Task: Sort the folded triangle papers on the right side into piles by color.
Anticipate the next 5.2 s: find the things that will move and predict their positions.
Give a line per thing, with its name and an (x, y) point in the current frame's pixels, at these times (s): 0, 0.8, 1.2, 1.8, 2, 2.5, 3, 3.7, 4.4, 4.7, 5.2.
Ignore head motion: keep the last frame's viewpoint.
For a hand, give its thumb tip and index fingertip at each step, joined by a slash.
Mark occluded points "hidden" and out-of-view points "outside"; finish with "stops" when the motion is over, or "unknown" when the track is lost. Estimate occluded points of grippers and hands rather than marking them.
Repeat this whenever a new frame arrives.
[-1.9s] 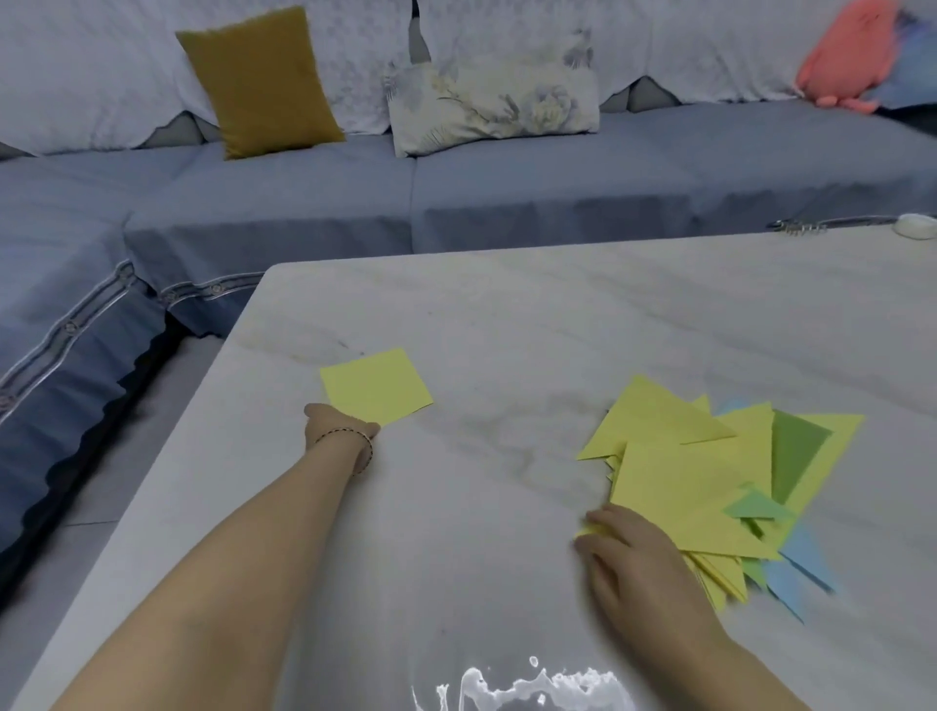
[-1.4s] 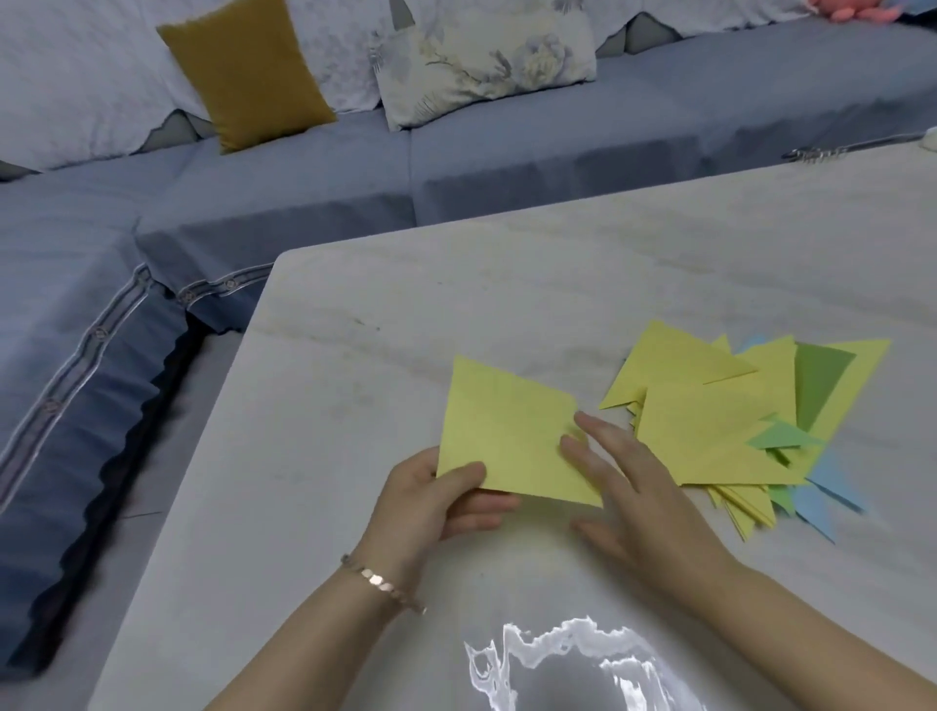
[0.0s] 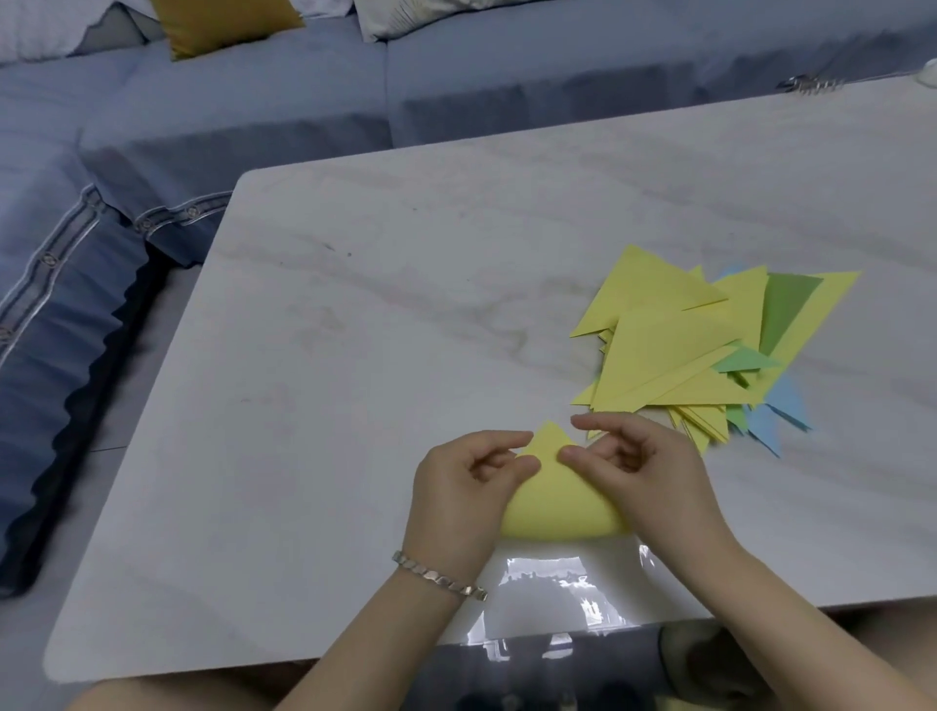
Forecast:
yellow square paper, folded into a triangle: (558, 491) (561, 505) (562, 515) (489, 454) (492, 453) (500, 448) (508, 448) (502, 454) (461, 408) (439, 399) (440, 402)
left hand: (538, 454)/(541, 438) (537, 466)/(552, 456) (538, 472)/(549, 463) (484, 414)/(487, 415) (483, 415)/(485, 415) (481, 416)/(484, 415) (481, 416)/(483, 415) (481, 417)/(485, 416) (460, 423)/(458, 403) (467, 496)/(462, 450) (464, 481)/(442, 449)
right hand: (554, 450)/(564, 430) (559, 456)/(558, 445) (558, 460)/(559, 453) (512, 475)/(509, 464) (513, 491)/(504, 475) (459, 531)/(449, 513) (442, 549)/(434, 524) (581, 462)/(592, 445) (537, 464)/(530, 424) (429, 487)/(432, 413) (450, 473)/(468, 427)

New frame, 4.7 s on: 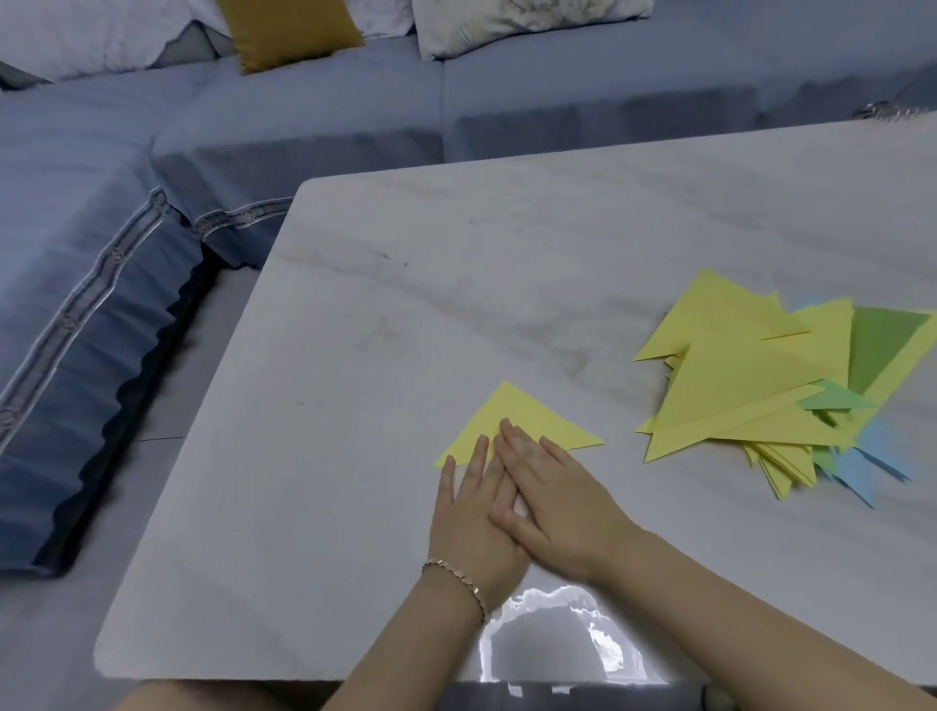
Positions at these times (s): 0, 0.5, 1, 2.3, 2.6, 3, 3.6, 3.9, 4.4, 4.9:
yellow square paper, folded into a triangle: (511, 418) (510, 414) (421, 407) stops
yellow paper triangle: (723, 375) (723, 375) (723, 375) (558, 427) (519, 447) (531, 446) (530, 447) (538, 449) (431, 395) (426, 397)
yellow paper triangle: (710, 424) (710, 424) (710, 424) (710, 424) (710, 424) (710, 424) (710, 424) (710, 424) (729, 398) (647, 444)
left hand: (521, 521)/(514, 471) (520, 504)/(494, 468) (470, 508)/(435, 459) (468, 458)/(480, 412) (535, 518)/(528, 487) (544, 529)/(514, 491) (493, 463)/(456, 437) (501, 460)/(489, 433) (380, 399)/(380, 372) (549, 471)/(539, 427)
right hand: (492, 509)/(490, 431) (509, 496)/(524, 447) (575, 487)/(596, 452) (574, 408)/(562, 389) (542, 469)/(527, 434) (549, 505)/(552, 478) (600, 503)/(616, 474) (605, 505)/(611, 483) (688, 421)/(678, 389) (653, 402)/(651, 387)

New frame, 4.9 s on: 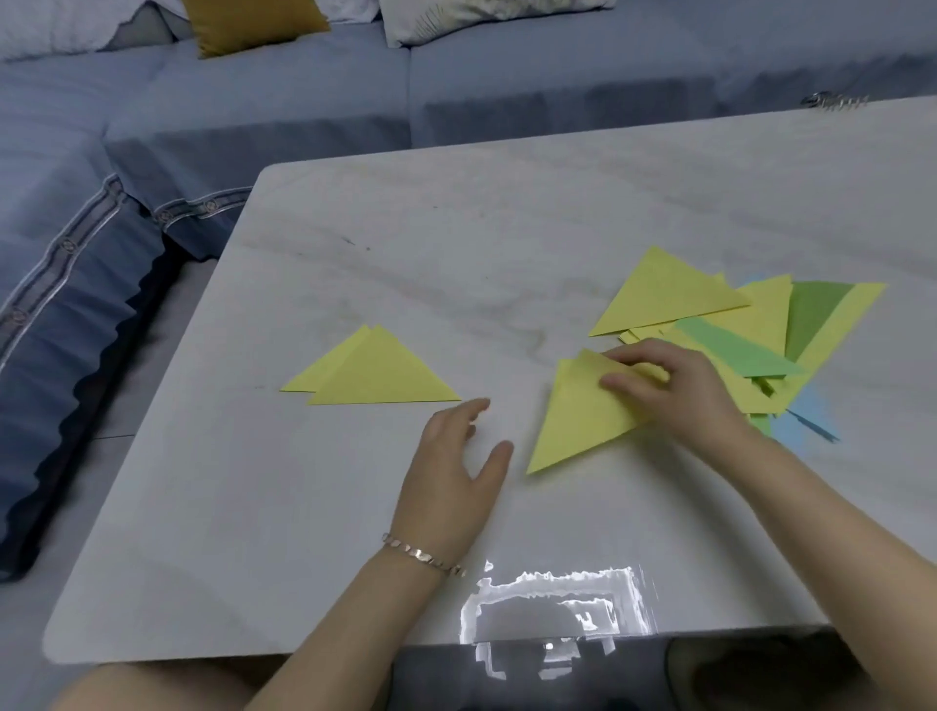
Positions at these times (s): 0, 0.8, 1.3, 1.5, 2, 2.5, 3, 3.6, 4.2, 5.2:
yellow paper triangle: (589, 408) (495, 424) (491, 441) (495, 438) (506, 450) (496, 402) (433, 359) stops
yellow paper triangle: (744, 399) (744, 399) (744, 399) (744, 399) (744, 399) (651, 405) (528, 439) (512, 432) (513, 447) (372, 370)
green paper triangle: (733, 350) (733, 350) (733, 350) (733, 350) (733, 350) (733, 350) (733, 350) (733, 350) (733, 350) (667, 370)
left hand: (501, 441)/(493, 399) (514, 518)/(498, 458) (587, 522)/(548, 481) (528, 517)/(501, 487) (447, 455)/(415, 427) (431, 419)/(437, 424) (490, 458)/(490, 415) (537, 525)/(516, 468) (447, 524)/(429, 498) (360, 384)/(329, 333)
right hand: (602, 372)/(599, 357) (510, 500)/(520, 461) (573, 498)/(590, 447) (572, 496)/(591, 448) (570, 500)/(588, 456) (667, 397)/(697, 343) (545, 414)/(537, 392) (529, 508)/(541, 471) (584, 501)/(605, 462) (676, 373)/(695, 324)

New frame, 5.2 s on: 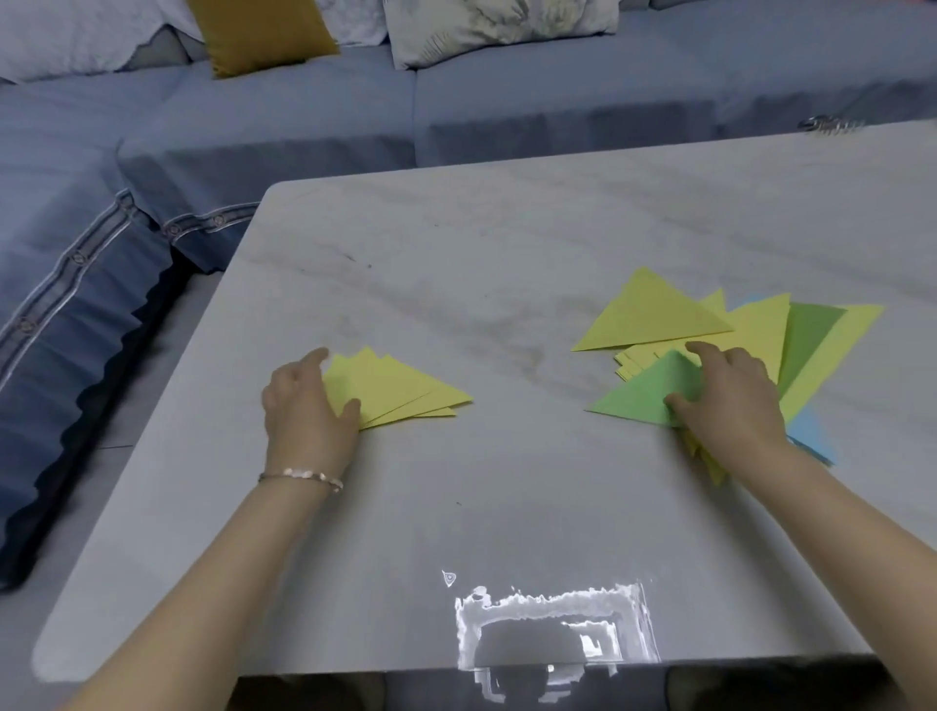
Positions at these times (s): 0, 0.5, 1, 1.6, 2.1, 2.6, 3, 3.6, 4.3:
yellow paper triangle: (369, 387) (331, 426) stops
green paper triangle: (659, 393) (512, 444) (520, 446) (523, 448) (529, 442) (414, 364) (374, 312) (358, 374) (358, 374)
yellow paper triangle: (649, 314) (649, 314) (649, 314) (649, 314) (649, 314) (630, 310) (604, 329) (524, 423) (537, 424)
left hand: (357, 401)/(327, 350) (516, 506)/(501, 473) (538, 531)/(520, 473) (549, 527)/(513, 499) (486, 463)/(462, 427) (365, 378)/(369, 379) (316, 355)/(318, 346) (511, 498)/(514, 478) (524, 498)/(507, 466)
right hand: (672, 394)/(691, 345) (529, 446)/(524, 404) (579, 511)/(582, 483) (604, 503)/(617, 475) (601, 510)/(618, 484) (634, 312)/(677, 260) (624, 341)/(625, 339) (547, 446)/(540, 393) (579, 474)/(578, 460)

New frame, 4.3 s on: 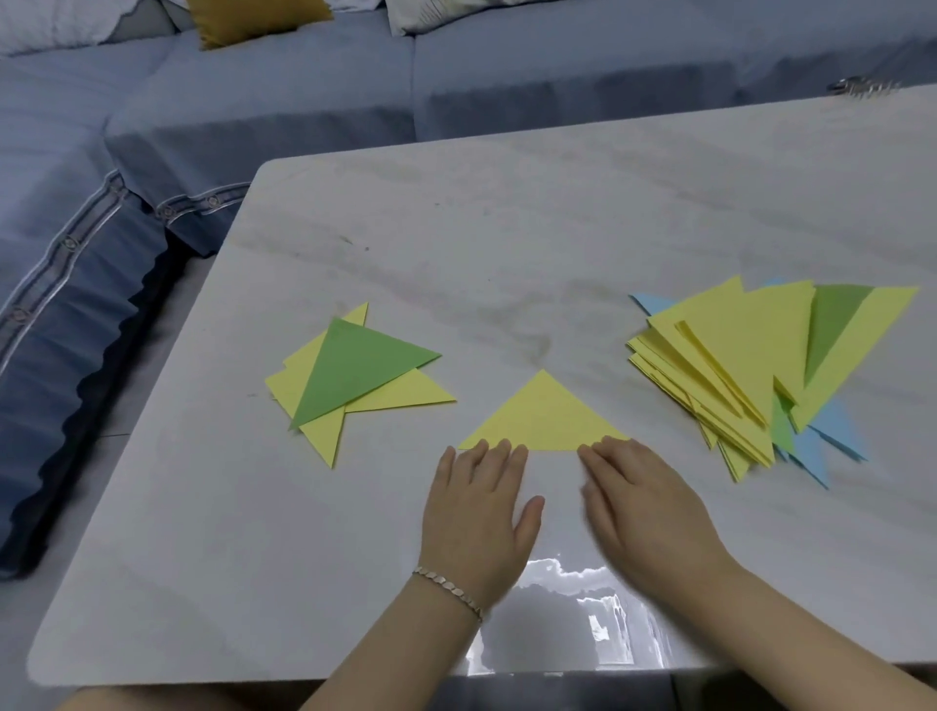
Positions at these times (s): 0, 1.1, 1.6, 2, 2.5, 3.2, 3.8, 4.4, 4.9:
yellow paper triangle: (545, 418) (548, 418) (545, 417) (422, 347) (391, 356) stops
yellow paper triangle: hidden hidden hidden hidden (727, 357) (696, 383) (514, 429) (509, 419) (505, 423)
left hand: (530, 496)/(512, 461) (484, 444)/(466, 443) (511, 438)/(486, 392) (370, 357)/(374, 338) (508, 444)/(515, 417) (544, 459)/(561, 447) (507, 445)/(508, 391) (491, 484)/(500, 456) (510, 486)/(493, 476)
right hand: (590, 472)/(587, 455) (643, 481)/(642, 457) (662, 448)/(655, 431) (709, 375)/(709, 340) (721, 389)/(708, 360) (682, 424)/(680, 414) (568, 487)/(550, 452) (492, 504)/(497, 464) (579, 464)/(597, 437)

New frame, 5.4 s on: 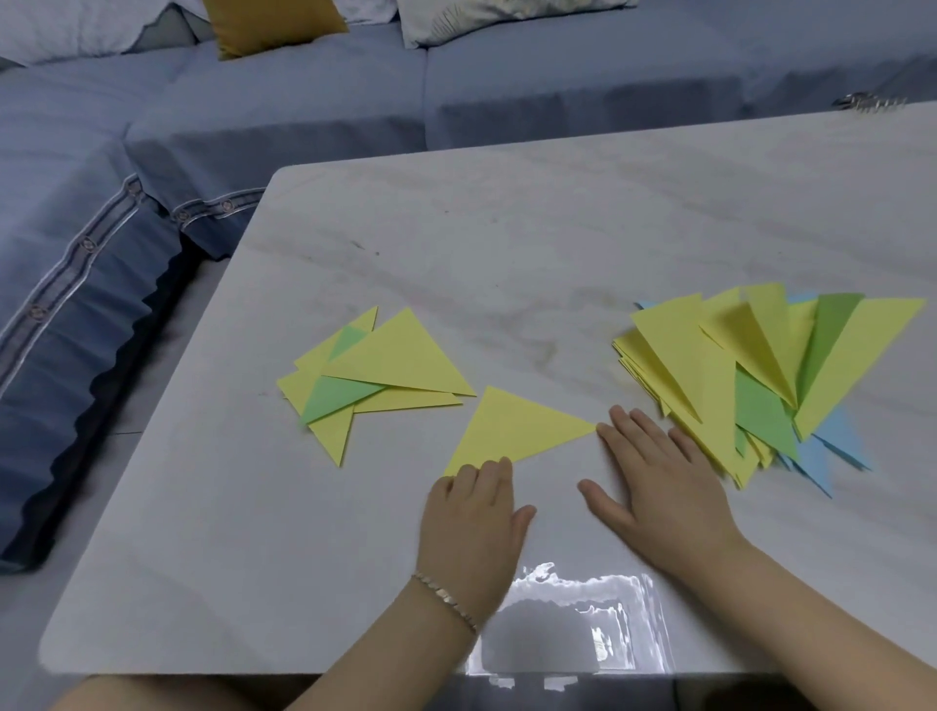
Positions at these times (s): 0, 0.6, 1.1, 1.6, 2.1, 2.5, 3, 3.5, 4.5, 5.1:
yellow paper triangle: (509, 427) (511, 431) (513, 429) (544, 439) (545, 438) (558, 461) (514, 374) (355, 352) stops
yellow paper triangle: (675, 339) (675, 339) (672, 333) (615, 387) (588, 397) (590, 401) (593, 411) (571, 452) (562, 458) (567, 460)
left hand: (521, 498)/(495, 470) (443, 469)/(429, 470) (483, 462)/(457, 401) (431, 396)/(440, 392) (545, 438)/(523, 414) (536, 434)/(501, 407) (476, 366)/(474, 339) (434, 390)/(437, 360) (643, 545)/(611, 497) (515, 552)/(496, 505)
right hand: (588, 478)/(611, 442) (587, 481)/(608, 448) (632, 396)/(635, 367) (626, 443)/(626, 403) (601, 470)/(593, 451) (602, 480)/(593, 452) (592, 484)/(585, 447) (489, 489)/(482, 430) (637, 523)/(662, 461) (635, 525)/(665, 468)

